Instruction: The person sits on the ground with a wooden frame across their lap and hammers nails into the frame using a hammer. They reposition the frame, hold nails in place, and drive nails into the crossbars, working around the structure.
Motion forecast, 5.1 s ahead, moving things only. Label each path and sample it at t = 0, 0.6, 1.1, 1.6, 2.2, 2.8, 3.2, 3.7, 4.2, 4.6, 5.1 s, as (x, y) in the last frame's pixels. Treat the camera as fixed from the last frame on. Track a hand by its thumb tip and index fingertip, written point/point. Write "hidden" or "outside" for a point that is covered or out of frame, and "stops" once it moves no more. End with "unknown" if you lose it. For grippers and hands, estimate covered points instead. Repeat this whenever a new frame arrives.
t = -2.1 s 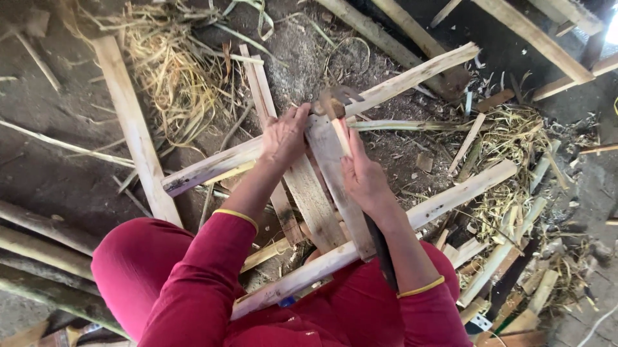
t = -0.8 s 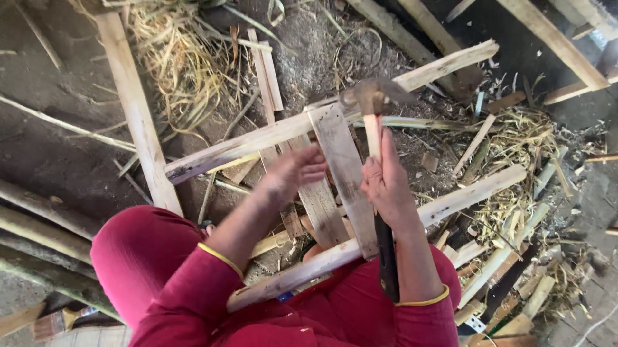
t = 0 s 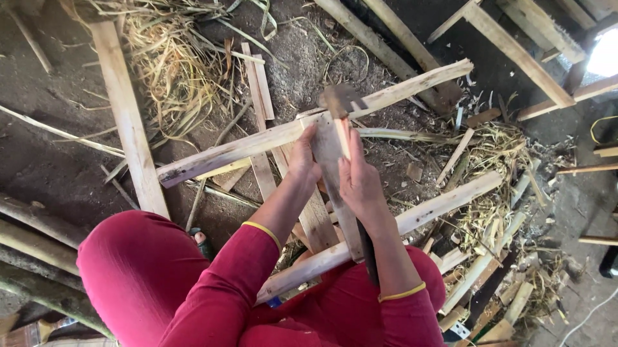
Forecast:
claw hammer with black grip: (347, 149) (346, 150) (351, 147) (340, 147) (349, 151) (362, 153) (355, 154) (361, 157) (373, 154) (361, 153) (353, 157)
left hand: (313, 124)/(320, 128) (320, 127)/(317, 133) (319, 126)/(316, 133) (318, 126)/(314, 133) (319, 124)/(314, 133) (319, 125)/(307, 119) (324, 125)/(317, 126) (322, 129)/(321, 117) (313, 133)/(316, 105) (318, 134)/(319, 107) (316, 136)/(319, 114)
right hand: (343, 159)/(355, 131) (342, 159)/(354, 130) (346, 156)/(359, 125) (340, 159)/(351, 128) (346, 157)/(359, 129) (360, 159)/(371, 130) (349, 164)/(358, 131) (356, 164)/(367, 133) (369, 159)/(381, 130) (357, 160)/(370, 129) (350, 163)/(360, 133)

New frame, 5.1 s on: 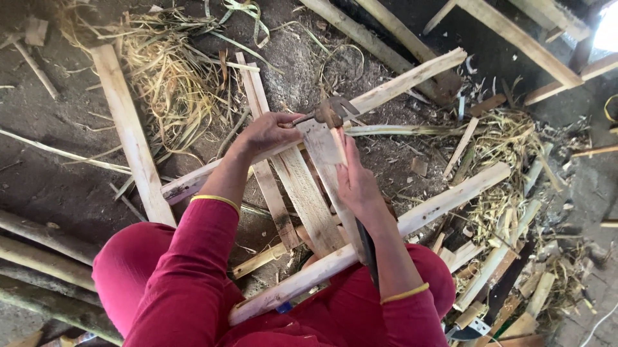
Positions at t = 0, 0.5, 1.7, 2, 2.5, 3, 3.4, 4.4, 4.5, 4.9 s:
claw hammer with black grip: (344, 159) (343, 158) (349, 163) (332, 168) (351, 165) (362, 169) (352, 169) (360, 177) (354, 176) (354, 174)
wooden frame with crossbars: (333, 186) (334, 187) (337, 190) (335, 192) (340, 190) (343, 194) (341, 195) (340, 197) (339, 198) (337, 193)
left hand: (307, 141)/(309, 119) (313, 137)/(311, 119) (311, 140)/(311, 126) (313, 140)/(312, 124) (311, 143)/(311, 126) (312, 143)/(313, 129) (311, 144)/(312, 129) (309, 149)/(311, 134) stops
right hand: (341, 165)/(349, 134) (339, 164)/(349, 135) (344, 174)/(354, 140) (337, 178)/(340, 148) (341, 175)/(353, 141) (353, 180)/(367, 146) (344, 183)/(358, 149) (349, 188)/(366, 151) (340, 186)/(357, 151) (345, 181)/(363, 147)

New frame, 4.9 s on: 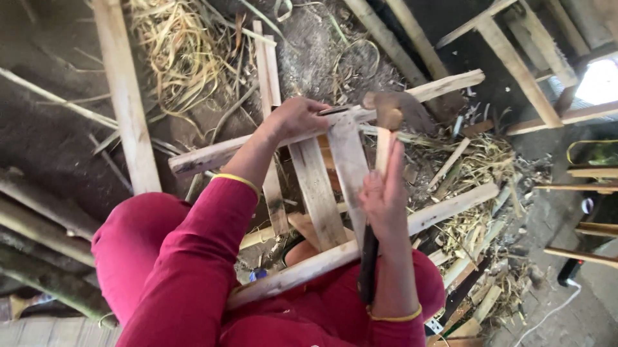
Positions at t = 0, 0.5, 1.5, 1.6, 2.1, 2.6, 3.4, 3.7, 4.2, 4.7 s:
claw hammer with black grip: (383, 166) (372, 175) (368, 166) (374, 167) (383, 168) (380, 169) (370, 175) (375, 170) stops
left hand: (330, 131)/(332, 117) (330, 126)/(333, 113) (329, 127)/(331, 116) (330, 127)/(331, 117) (329, 129)/(332, 117) (333, 129)/(333, 116) (338, 132)/(334, 103) (336, 130)/(333, 116) (334, 145)/(335, 122) (335, 147)/(333, 122)
right hand: (375, 171)/(397, 141) (368, 177)/(383, 147) (360, 170)/(379, 144) (367, 175)/(387, 146) (373, 178)/(395, 148) (372, 175)/(394, 148) (366, 183)/(385, 156) (365, 176)/(385, 148) (365, 180)/(384, 149) (360, 184)/(377, 158)

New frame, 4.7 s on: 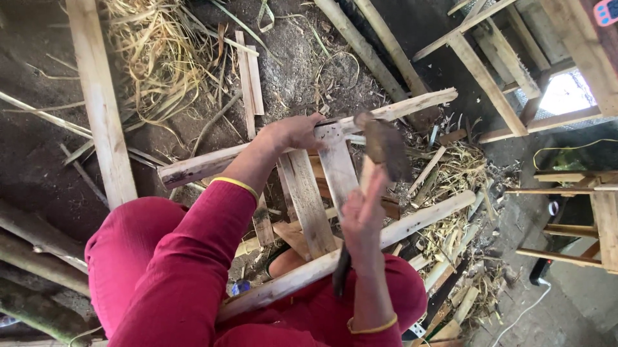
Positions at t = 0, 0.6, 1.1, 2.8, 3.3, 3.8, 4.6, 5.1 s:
claw hammer with black grip: (368, 178) (345, 177) (388, 201) hidden hidden (458, 339) (458, 339) (365, 319)
wooden frame with crossbars: (341, 188) (337, 189) (339, 194) (309, 160) (314, 154) (316, 161) (304, 150) (307, 155)
left hand: (325, 151)/(323, 126) (325, 150)/(323, 126) (324, 146)/(321, 121) (315, 144)/(306, 138) (309, 143)/(304, 137) (300, 132)/(301, 133) (315, 144)/(316, 144) (317, 176)/(316, 169)
right hand: (354, 188)/(370, 163) (341, 179)/(363, 148) (383, 212)/(404, 181) (426, 261)/(441, 254) (365, 224)/(366, 201) (393, 230)/(392, 209) (440, 270)/(446, 248) (379, 306)/(371, 313)

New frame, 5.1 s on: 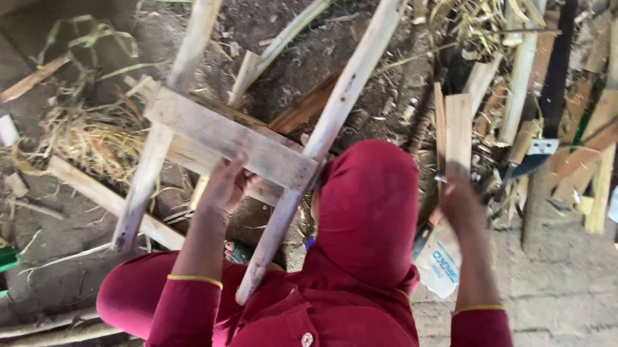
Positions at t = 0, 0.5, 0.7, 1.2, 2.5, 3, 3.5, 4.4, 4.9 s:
claw hammer with black grip: (439, 207) (438, 198) (436, 197) (446, 194) (339, 207) (343, 200) (335, 211) (345, 212) (344, 222)
wooden frame with crossbars: (234, 141) (224, 139) (224, 135) (222, 137) (236, 131) (228, 134) (219, 136) (228, 137) (233, 136)
left hand: (242, 156)/(241, 149) (265, 164)/(258, 162) (267, 163)/(265, 164) (271, 172)/(267, 169) (292, 175)/(282, 161) (290, 172)/(285, 173) (270, 194)/(270, 209) (248, 148)/(257, 133) (256, 148)/(255, 130)
right hand: (444, 186)/(444, 196) (421, 218)/(431, 209) (415, 202)/(439, 197) (439, 196)/(441, 199) (335, 222)/(327, 194) (339, 214)/(341, 180) (335, 229)/(329, 215) (344, 227)/(341, 187) (342, 233)/(335, 198)

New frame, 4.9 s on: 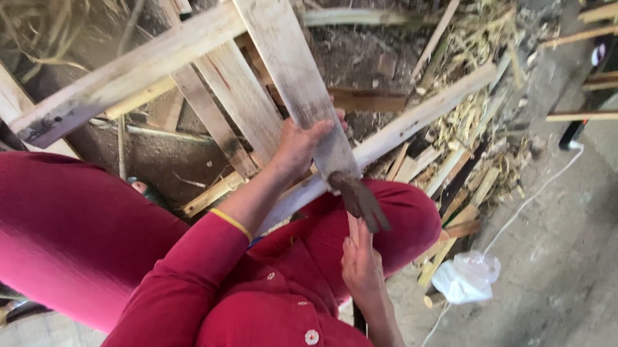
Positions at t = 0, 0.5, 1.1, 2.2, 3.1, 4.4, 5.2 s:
claw hammer with black grip: (354, 233) (357, 233) (370, 219) (386, 249) (358, 124) (316, 101) (297, 97)
wooden frame with crossbars: (297, 87) (293, 87) (288, 88) (292, 94) (310, 105) (295, 96) (306, 108)
left hand: (331, 121)/(331, 102) (325, 122)/(324, 105) (326, 123)/(324, 106) (328, 124)/(325, 106) (259, 31)/outside (273, 3)/(266, 2) (259, 24)/outside
right hand: (348, 242)/(363, 209) (350, 238)/(365, 209) (363, 225)/(384, 192) (373, 253)/(394, 216) (350, 115)/(366, 68) (314, 90)/(332, 59) (309, 69)/(329, 53)

